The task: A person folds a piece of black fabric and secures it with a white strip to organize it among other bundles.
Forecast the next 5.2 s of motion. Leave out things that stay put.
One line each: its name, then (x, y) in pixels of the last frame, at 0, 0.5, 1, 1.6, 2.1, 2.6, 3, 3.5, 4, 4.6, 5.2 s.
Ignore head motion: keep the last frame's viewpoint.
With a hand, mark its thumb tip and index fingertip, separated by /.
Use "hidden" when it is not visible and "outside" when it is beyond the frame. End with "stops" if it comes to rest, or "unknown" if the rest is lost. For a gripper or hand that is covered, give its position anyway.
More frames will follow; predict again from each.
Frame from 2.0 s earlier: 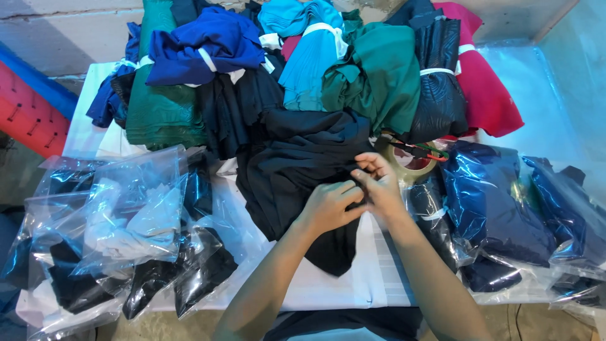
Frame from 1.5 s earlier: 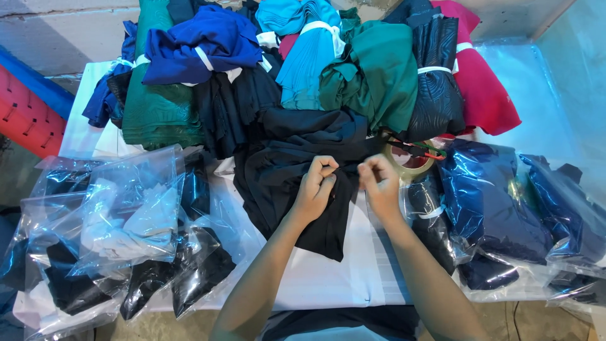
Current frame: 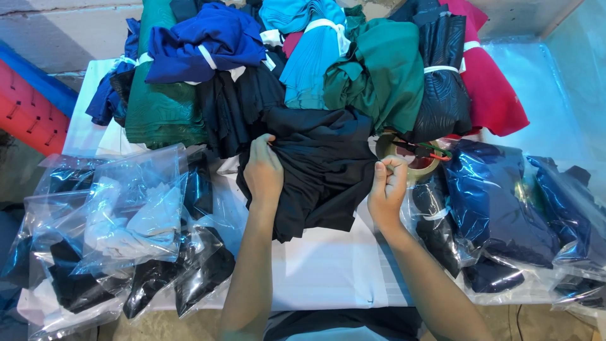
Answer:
black fabric piece: (312, 170) (305, 165) (309, 161) (304, 159) (318, 177) (329, 189) (326, 191) (331, 195) (353, 192) (340, 201) (338, 217)
left hand: (263, 144)/(272, 136) (356, 197)/(341, 183) (310, 164)/(322, 164) (278, 147)/(269, 139) (351, 223)/(357, 217) (319, 193)/(310, 171) (299, 158)/(263, 158) (319, 125)/(310, 114) (368, 208)/(367, 172) (314, 170)/(310, 185) (349, 181)/(344, 146)
right hand: (384, 161)/(381, 162) (354, 173)/(357, 174) (360, 164)/(354, 154) (354, 168)/(350, 153) (394, 159)/(388, 153) (384, 160)/(382, 154) (387, 159)/(384, 151) (384, 162)/(382, 152) (396, 156)/(392, 153) (401, 160)/(387, 161) (384, 161)/(377, 164)

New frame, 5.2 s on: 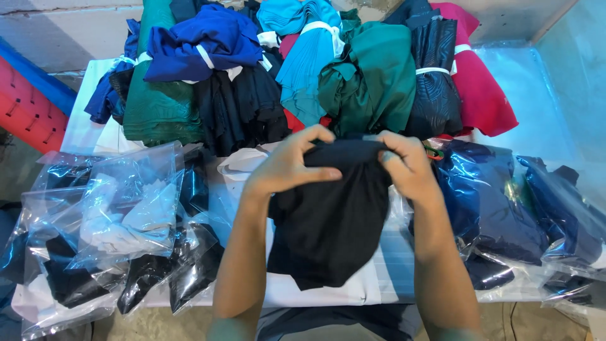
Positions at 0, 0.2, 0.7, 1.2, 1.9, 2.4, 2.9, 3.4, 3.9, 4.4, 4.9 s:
black fabric piece: (331, 208) (322, 201) (340, 162) (322, 172) (358, 99) (374, 174) (352, 159) (313, 205) (350, 218) (348, 219) (347, 214)
left hand: (342, 173)/(338, 140) (314, 151)/(311, 142) (273, 130)/(258, 126) (260, 159)/(233, 155) (190, 58)/(178, 64) (221, 140)/(212, 150) (256, 109)/(245, 121) (249, 111)/(242, 118) (336, 160)/(306, 154) (330, 184)/(317, 172) (337, 206)/(349, 171)
right hand: (376, 155)/(369, 158) (356, 184)/(365, 174) (431, 111)/(441, 127) (418, 130)/(419, 130) (539, 60)/(560, 66) (568, 60)/(565, 66) (442, 86)/(451, 84) (330, 214)/(322, 201) (430, 125)/(421, 117) (356, 176)/(358, 153) (363, 167)/(348, 159)

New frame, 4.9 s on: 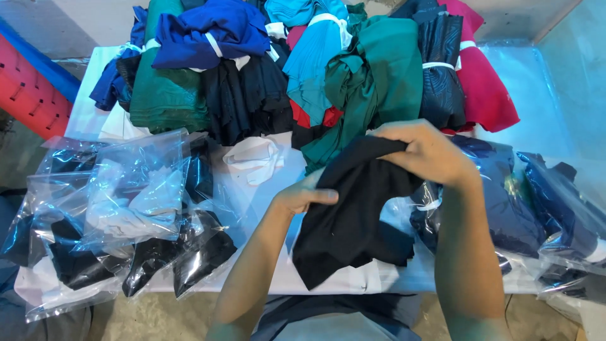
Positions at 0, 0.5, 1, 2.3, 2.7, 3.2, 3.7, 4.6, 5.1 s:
black fabric piece: (352, 204) (329, 176) (323, 179) (330, 179) (334, 187) (335, 191) (347, 204) (340, 193) (346, 172)
left hand: (342, 197)/(354, 163) (336, 158)/(335, 128) (301, 133)/(324, 137) (325, 146)/(334, 133) (336, 142)/(338, 133) (356, 176)/(339, 145) (362, 201)/(368, 169) (354, 176)/(356, 152) (346, 169)/(344, 148)
right hand: (370, 157)/(356, 148) (354, 128)/(366, 159) (332, 157)/(330, 148) (335, 165)/(340, 144) (338, 164)/(351, 131) (353, 153)/(382, 113) (381, 136)/(399, 143) (394, 130)/(418, 126) (290, 174)/(281, 176)

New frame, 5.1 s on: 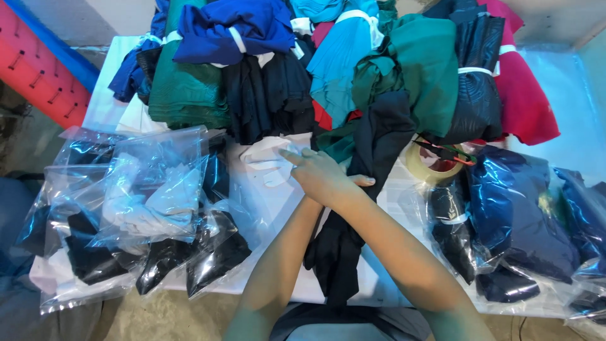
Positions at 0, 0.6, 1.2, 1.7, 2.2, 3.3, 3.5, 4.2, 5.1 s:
black fabric piece: (365, 180) (353, 206) (353, 211) (352, 202) (353, 204) (339, 189) (339, 190) (356, 194) (362, 197)
white fabric strip: (270, 161) (390, 143) (355, 153) (356, 174) (354, 170) (348, 169) (344, 171) (338, 170) (352, 169)
left hand: (366, 177)/(363, 154) (370, 180)/(372, 184) (367, 180)/(363, 159) (362, 177)/(356, 173) (369, 183)/(363, 160) (328, 146)/(339, 152) (333, 148)/(348, 150) (370, 166)/(361, 148) (357, 158)/(353, 165)
right hand: (307, 179)/(297, 180) (424, 129)/(417, 107) (365, 134)/(338, 124) (373, 188)/(375, 182) (377, 166)/(362, 167) (363, 174)/(365, 176) (365, 173)/(365, 171) (375, 176)/(382, 143) (395, 158)/(394, 144)

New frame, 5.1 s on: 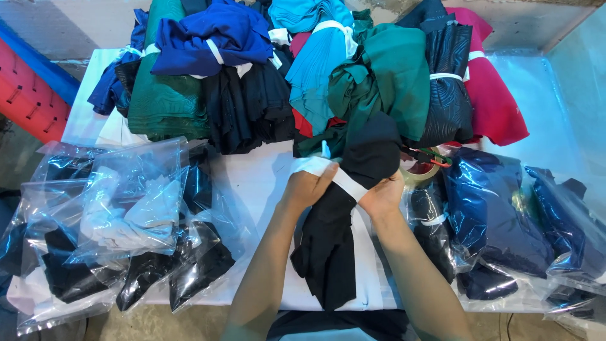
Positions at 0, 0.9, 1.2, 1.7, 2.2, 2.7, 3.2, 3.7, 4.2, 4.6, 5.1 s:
black fabric piece: (341, 204) (326, 213) (330, 208) stops
white fabric strip: (333, 175) (318, 172) (315, 182) (317, 174) (330, 185) (345, 163) (340, 150) (324, 142) (338, 191) (344, 178) (343, 177)
left hand: (338, 164)/(334, 171) (347, 161)/(325, 184) (344, 179)/(332, 188) (339, 173)/(334, 168) (346, 201)/(339, 146) (333, 164)/(338, 155) (319, 154)/(327, 159) (302, 149)/(310, 165) (344, 173)/(344, 179) (349, 185)/(336, 192) (344, 169)/(342, 179)
right hand: (375, 162)/(374, 149) (362, 164)/(367, 140) (376, 155)/(387, 141) (363, 176)/(369, 157) (330, 186)/(332, 175) (353, 147)/(345, 159) (381, 156)/(360, 161) (374, 157)/(357, 172) (331, 196)/(322, 155) (339, 172)/(327, 151) (342, 173)/(334, 159)

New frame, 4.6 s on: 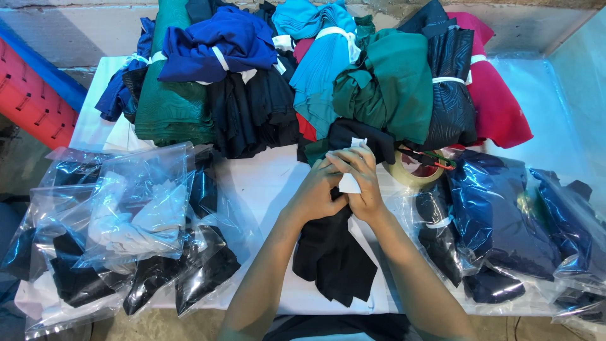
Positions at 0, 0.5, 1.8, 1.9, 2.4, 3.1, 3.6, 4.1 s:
white fabric strip: (349, 180) (347, 179) (335, 174) (339, 173) (335, 166) (335, 166) (336, 165) (330, 159)
left hand: (354, 186)/(341, 193) (349, 172)/(346, 181) (341, 158)/(336, 175) (335, 158)/(332, 179) (321, 144)/(330, 162) (324, 151)/(337, 164) (328, 144)/(333, 162) (341, 169)/(333, 163)
right hand: (344, 174)/(331, 153) (347, 175)/(339, 161) (347, 170)/(346, 168) (357, 168)/(354, 163) (354, 161)/(349, 162) (356, 159)/(349, 158) (358, 158)/(351, 156) (341, 170)/(330, 170)

